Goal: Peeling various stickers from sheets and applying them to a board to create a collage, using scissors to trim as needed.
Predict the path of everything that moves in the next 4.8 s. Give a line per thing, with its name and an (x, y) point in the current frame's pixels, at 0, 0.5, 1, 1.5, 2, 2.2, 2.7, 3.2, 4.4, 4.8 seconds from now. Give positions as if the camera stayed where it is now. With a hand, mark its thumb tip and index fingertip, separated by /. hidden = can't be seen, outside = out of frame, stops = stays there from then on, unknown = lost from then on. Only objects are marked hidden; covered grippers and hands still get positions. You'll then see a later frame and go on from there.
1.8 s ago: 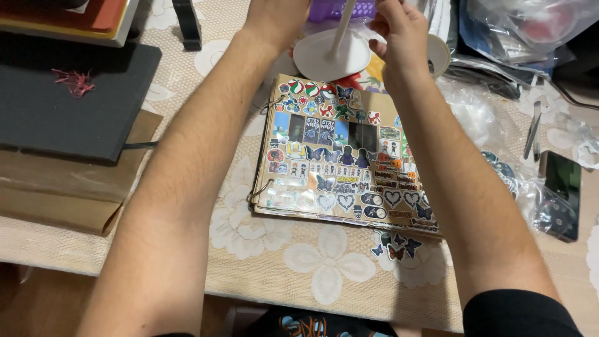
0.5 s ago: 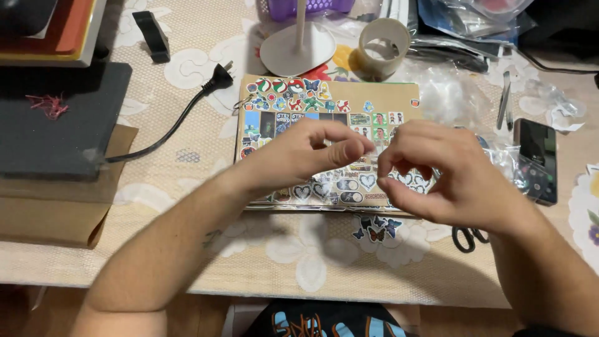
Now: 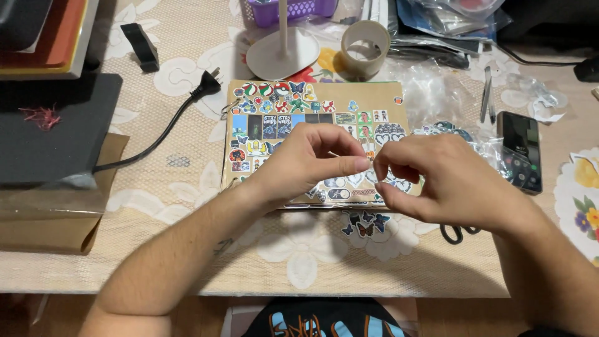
black-handled scissors: (455, 230) (455, 230) (444, 203) (413, 278) (387, 253) (387, 246) (386, 241) (393, 261) (468, 203) (468, 203)
small piece of clear tape: (372, 163) (382, 162) (392, 169) (402, 168) (394, 168) (395, 169) (398, 172) (400, 158) (436, 116) (448, 121)
left hand: (369, 165)/(363, 162) (349, 166)/(363, 162) (342, 194)/(377, 168) (340, 206)/(386, 168) (328, 215)/(379, 171) (327, 218)/(381, 172) (324, 217)/(380, 174) (334, 199)/(355, 136) (415, 136)/(389, 81) (415, 142)/(406, 100)
right hand: (383, 188)/(390, 186) (443, 214)/(453, 191) (448, 228)/(452, 198) (405, 333)/(395, 289) (362, 292)/(373, 272) (357, 277)/(373, 262) (352, 268)/(371, 256) (365, 288)/(381, 266) (440, 159)/(459, 108) (463, 130)/(468, 132)

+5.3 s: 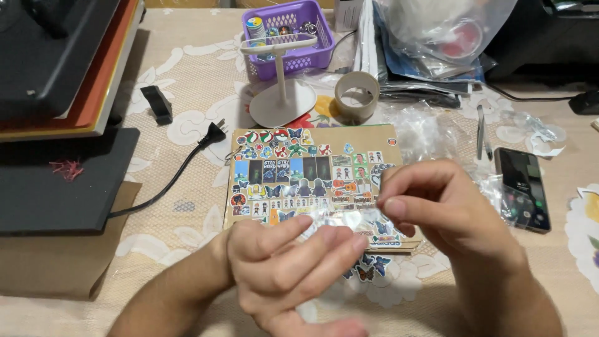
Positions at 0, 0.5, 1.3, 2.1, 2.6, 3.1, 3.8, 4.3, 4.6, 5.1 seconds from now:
black-handled scissors: (436, 242) (436, 242) (436, 242) (436, 242) (436, 242) (436, 242) (436, 242) (452, 242) (496, 253) (413, 273)
small piece of clear tape: (373, 215) (356, 224) (348, 208) (347, 210) (358, 223) (354, 207) (338, 190) (361, 189) (391, 197) (407, 208)
left hand: (344, 302)/(366, 320) (338, 291)/(367, 319) (338, 213)/(305, 139) (337, 211)/(316, 127) (346, 228)/(346, 191) (346, 223)/(311, 149) (332, 194)/(315, 148) (355, 194)/(349, 166) (380, 205)/(350, 127) (396, 217)/(370, 145)
right hand: (387, 208)/(385, 212) (366, 223)/(365, 225) (353, 220)/(359, 207) (361, 204)/(360, 214) (364, 226)/(375, 215) (359, 211)/(365, 204) (400, 201)/(418, 142) (468, 269)/(464, 241) (485, 283)/(496, 261) (373, 304)/(397, 275)

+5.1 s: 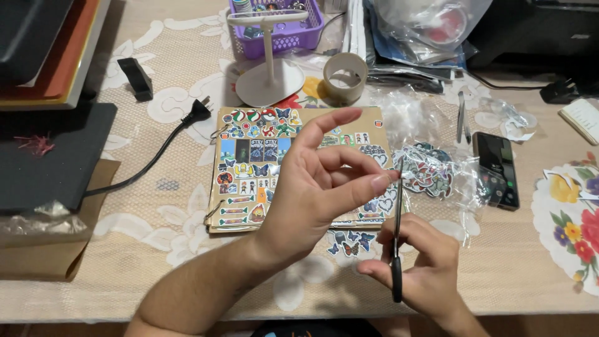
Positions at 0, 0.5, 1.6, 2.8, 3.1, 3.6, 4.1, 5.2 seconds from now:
black-handled scissors: (397, 242) (393, 236) (427, 248) (392, 256) (392, 254) (392, 248) (436, 268) (436, 248)
left hand: (385, 182)/(360, 116) (380, 179)/(354, 114) (373, 182)/(377, 119) (383, 191)/(381, 176) (383, 187)/(379, 176) (381, 183)/(377, 172) (362, 176)/(357, 97) (355, 180)/(341, 98)
right hand: (359, 271)/(381, 245) (356, 264)/(377, 245) (488, 294)/(436, 293) (355, 279)/(375, 258) (353, 274)/(374, 254) (354, 262)/(379, 253) (495, 320)/(445, 316) (410, 269)/(418, 223)

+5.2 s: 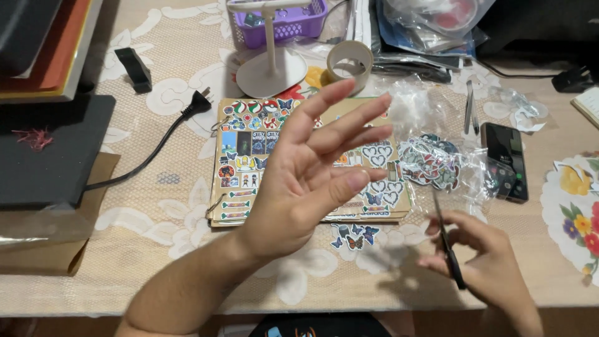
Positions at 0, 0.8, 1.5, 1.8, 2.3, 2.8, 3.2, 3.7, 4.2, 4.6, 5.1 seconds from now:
black-handled scissors: (446, 245) (446, 217) stops
brown butterfly sticker: (355, 243) (364, 245) (369, 237) (362, 234) (353, 237) (343, 231) (336, 236) (338, 227) (329, 118) stops
left hand: (366, 176)/(351, 89) (317, 225)/(321, 163) (342, 253)/(353, 242) (342, 251)/(346, 244) (336, 246)/(341, 237) (335, 240)/(337, 232) (343, 238)/(331, 224) (336, 227)/(315, 208) (296, 200)/(260, 165) (298, 200)/(265, 166) (300, 201)/(268, 166)
right hand: (418, 267)/(428, 220) (359, 252)/(363, 230) (374, 253)/(366, 249) (368, 252)/(362, 246) (359, 252)/(357, 245) (351, 244)/(351, 238) (344, 237)/(348, 238) (347, 242)/(349, 233) (335, 119)/(333, 100) (333, 120)/(327, 102) (332, 123)/(327, 106)

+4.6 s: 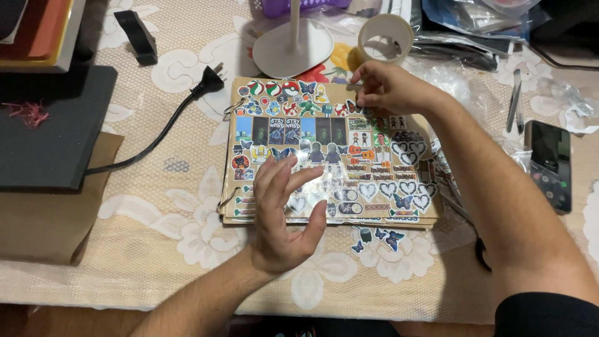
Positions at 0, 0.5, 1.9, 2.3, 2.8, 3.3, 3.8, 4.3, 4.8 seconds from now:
small dark green sticker: (366, 236) (366, 236) (366, 236) (366, 236) (366, 236) (366, 233) (368, 245) (378, 252) (375, 254)
left hand: (322, 205)/(290, 167) (324, 206)/(294, 169) (296, 205)/(312, 136) (321, 215)/(316, 142) (349, 221)/(343, 168) (351, 219)/(344, 174) (364, 239)/(361, 198) (371, 278)/(371, 278) (363, 265)/(369, 285)
right hand: (359, 107)/(353, 86) (357, 110)/(353, 90) (358, 184)/(355, 176) (383, 208)/(378, 199) (364, 252)/(376, 228) (363, 242)/(379, 216) (367, 245)/(384, 226) (383, 249)/(389, 242) (387, 252)/(382, 249)

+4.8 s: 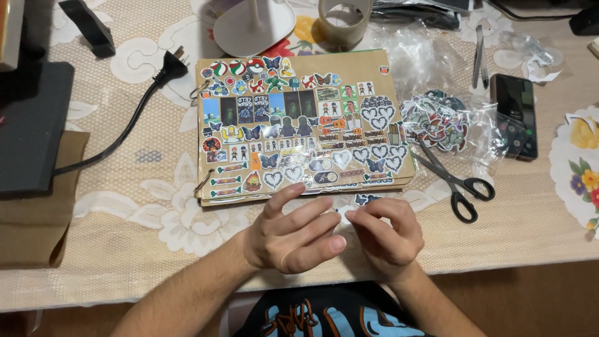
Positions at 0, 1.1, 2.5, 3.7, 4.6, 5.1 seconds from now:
small dark green sticker: (343, 215) (340, 205) (421, 69) (390, 56) (343, 76) (347, 80)
left hand: (333, 227)/(336, 242) (336, 208)/(330, 205) (354, 235)/(354, 234) (338, 231)/(343, 221) stops
right hand: (357, 214)/(352, 211) (349, 215)/(349, 208) (433, 69)/(435, 61) (396, 59)/(399, 50) (351, 67)/(348, 57) (353, 75)/(352, 64)

